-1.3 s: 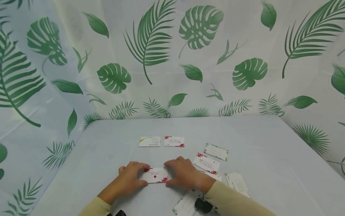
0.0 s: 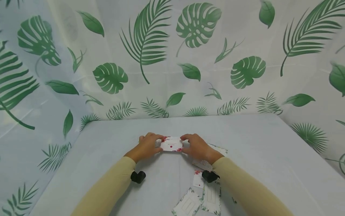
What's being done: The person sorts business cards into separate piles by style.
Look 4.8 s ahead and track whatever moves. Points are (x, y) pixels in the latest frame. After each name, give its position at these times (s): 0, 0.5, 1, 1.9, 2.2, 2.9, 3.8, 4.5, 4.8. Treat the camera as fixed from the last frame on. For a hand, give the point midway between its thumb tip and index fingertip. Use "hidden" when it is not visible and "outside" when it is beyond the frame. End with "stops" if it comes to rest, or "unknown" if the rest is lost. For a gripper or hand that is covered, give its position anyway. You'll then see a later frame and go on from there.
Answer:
white card with red flowers: (203, 164) (203, 164) (203, 164) (203, 164) (208, 163) (203, 155) (174, 142) (171, 142) (171, 142)
left hand: (170, 144) (171, 140) (171, 141) (194, 154) (205, 158) (200, 152) (175, 142) stops
right hand: (186, 144) (187, 141) (187, 141) (210, 154) (219, 164) (214, 156) (187, 141) stops

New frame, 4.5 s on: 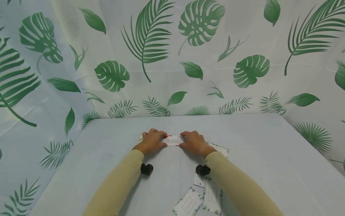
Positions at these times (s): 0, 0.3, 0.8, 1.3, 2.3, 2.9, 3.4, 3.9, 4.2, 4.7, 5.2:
white card with red flowers: (199, 179) (199, 179) (199, 179) (201, 176) (191, 166) (187, 156) (175, 143) stops
left hand: (173, 140) (174, 139) (194, 160) (204, 179) (191, 163) (185, 154) (175, 142) (173, 141) (173, 140) (173, 140) (176, 140)
right hand: (186, 140) (187, 139) (207, 157) (213, 177) (205, 164) (200, 156) (188, 142) (186, 140) (186, 140) (186, 140) (189, 141)

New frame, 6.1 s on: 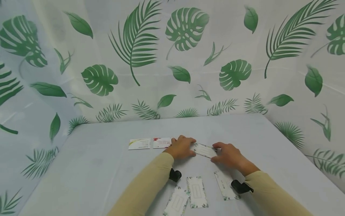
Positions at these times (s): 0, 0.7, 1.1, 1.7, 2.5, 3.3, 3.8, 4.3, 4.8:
white card with green leaf border: (204, 151) (204, 155) (202, 152) (187, 143) stops
white card with green leaf border: (197, 192) (197, 192) (197, 192) (197, 192) (197, 192) (197, 187) (193, 177) (194, 175) (191, 155)
left hand: (202, 148) (202, 151) (200, 149) (186, 141) (188, 147) (195, 183) (189, 177) (192, 174) (189, 154)
right hand: (217, 152) (216, 155) (214, 152) (200, 142) (203, 147) (207, 203) (205, 176) (209, 174) (206, 154)

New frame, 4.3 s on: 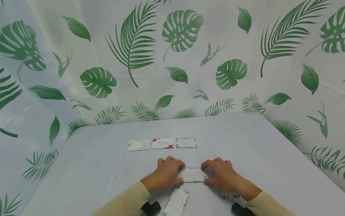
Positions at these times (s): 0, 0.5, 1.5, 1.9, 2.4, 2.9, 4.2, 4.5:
white card with green leaf border: (192, 175) (189, 154) (186, 143) stops
white card with green leaf border: (176, 202) (176, 202) (176, 202) (176, 202) (176, 202) (178, 201) (175, 177) (184, 151)
left hand: (191, 173) (188, 154) (184, 142) (185, 142) (182, 155) (179, 206) (175, 175) (184, 151)
right hand: (207, 173) (204, 154) (200, 141) (200, 141) (198, 156) (189, 194) (191, 176) (198, 151)

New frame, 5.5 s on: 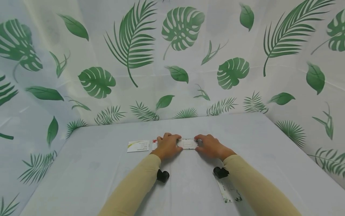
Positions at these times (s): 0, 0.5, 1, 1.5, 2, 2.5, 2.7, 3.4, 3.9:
white card with green leaves and text: (228, 191) (228, 191) (228, 191) (228, 191) (203, 175) (198, 176) (199, 175) (191, 154) (186, 143)
left hand: (188, 143) (187, 143) (206, 159) (225, 188) (204, 187) (197, 171) (198, 170) (190, 152) (186, 142)
right hand: (201, 143) (200, 142) (218, 162) (239, 202) (217, 178) (211, 171) (211, 171) (204, 153) (198, 141)

